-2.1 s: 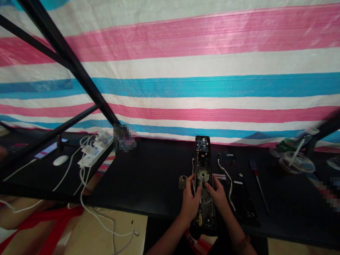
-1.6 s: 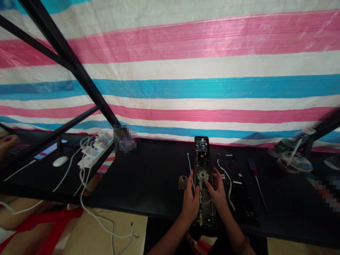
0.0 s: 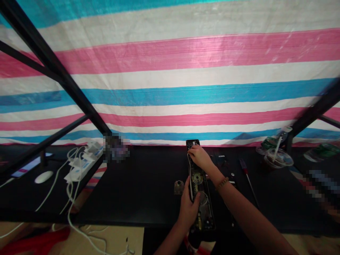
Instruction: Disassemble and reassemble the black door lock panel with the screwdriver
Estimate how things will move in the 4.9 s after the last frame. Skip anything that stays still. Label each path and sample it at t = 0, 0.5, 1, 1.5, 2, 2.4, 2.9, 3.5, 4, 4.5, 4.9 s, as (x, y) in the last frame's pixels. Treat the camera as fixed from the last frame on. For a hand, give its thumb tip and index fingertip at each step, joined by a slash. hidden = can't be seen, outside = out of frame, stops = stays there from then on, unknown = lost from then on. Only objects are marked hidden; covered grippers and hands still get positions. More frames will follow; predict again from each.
right hand: (190, 153)/(187, 155) (191, 154)/(189, 155) (191, 154)/(189, 155) (192, 155)/(189, 155) (193, 169)/(191, 168) (196, 165)/(195, 166) (196, 166)/(193, 167) (194, 168)/(192, 168) stops

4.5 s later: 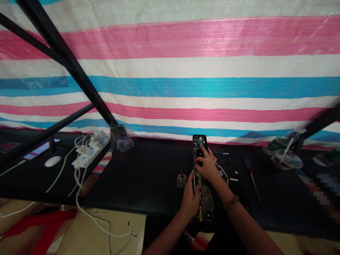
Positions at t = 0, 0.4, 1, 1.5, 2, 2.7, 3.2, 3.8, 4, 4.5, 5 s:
small brass-colored metal plate: (182, 181) (182, 181) (182, 181) (182, 181) (182, 181) (182, 181) (182, 181) (184, 180) (186, 179) (189, 178) (204, 174)
thin white lock wire: (194, 164) (194, 163) (194, 162) (194, 163) (195, 163) (196, 164) (208, 159) stops
left hand: (198, 185)/(194, 172) (198, 185)/(194, 172) (199, 185)/(194, 172) (198, 185)/(194, 172) (199, 185)/(194, 172) (198, 185)/(194, 172) (196, 184)/(188, 170) (182, 178)/(182, 172) (183, 178)/(183, 173) (186, 175)/(186, 172) (199, 170)/(200, 166)
right hand: (197, 163)/(196, 164) (197, 163)/(196, 164) (198, 164)/(196, 166) (198, 164)/(196, 165) (197, 163)/(196, 164) (198, 163)/(196, 157) (218, 162)/(214, 157) (224, 177)/(220, 175) (225, 177)/(222, 175) (201, 172)/(199, 169) (210, 176)/(207, 169)

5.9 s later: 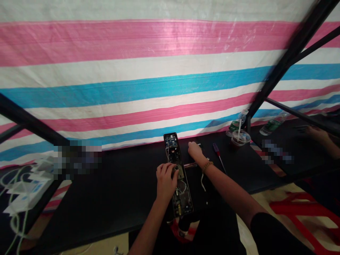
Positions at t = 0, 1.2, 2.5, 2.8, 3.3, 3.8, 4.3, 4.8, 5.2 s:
black lock back cover plate: (209, 184) (209, 184) (209, 184) (209, 184) (209, 184) (209, 176) (207, 165) (210, 172) (175, 185)
thick white connector cable: (202, 176) (200, 177) (199, 174) (200, 175) (185, 175) (163, 167) (166, 165) (171, 166) (169, 172)
left hand: (176, 170)/(177, 166) (177, 178)/(173, 168) (174, 177)/(169, 168) (173, 176)/(169, 168) (183, 181)/(179, 174) (151, 180)/(156, 175) (154, 186)/(162, 179) (166, 174)/(167, 173) (169, 162)/(168, 165)
right hand: (189, 147)/(188, 147) (177, 146)/(176, 147) (177, 146)/(176, 147) (177, 146)/(175, 145) (188, 174)/(182, 171) (217, 189)/(213, 184) (216, 184)/(220, 185) (220, 199)/(214, 191) (205, 245)/(196, 236)

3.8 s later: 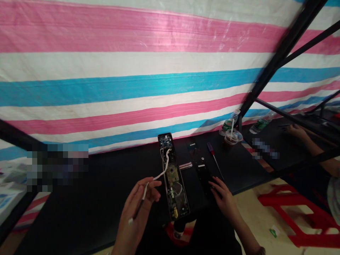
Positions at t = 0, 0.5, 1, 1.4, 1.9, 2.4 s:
black lock back cover plate: (205, 177) (203, 166) (208, 174) (174, 194) (175, 189) (173, 179)
thick white connector cable: (161, 174) (164, 174) (169, 170) (166, 173) (177, 169) (170, 178)
left hand: (146, 186)/(151, 180) (149, 193)/(158, 184) (162, 179)/(162, 177) (165, 166)/(163, 168) (162, 186)/(152, 167) (168, 204)/(168, 204)
right hand: (212, 189)/(208, 184) (212, 184)/(216, 184) (217, 200)/(211, 192) (205, 251)/(196, 243) (195, 233)/(187, 226) (186, 212)/(180, 205)

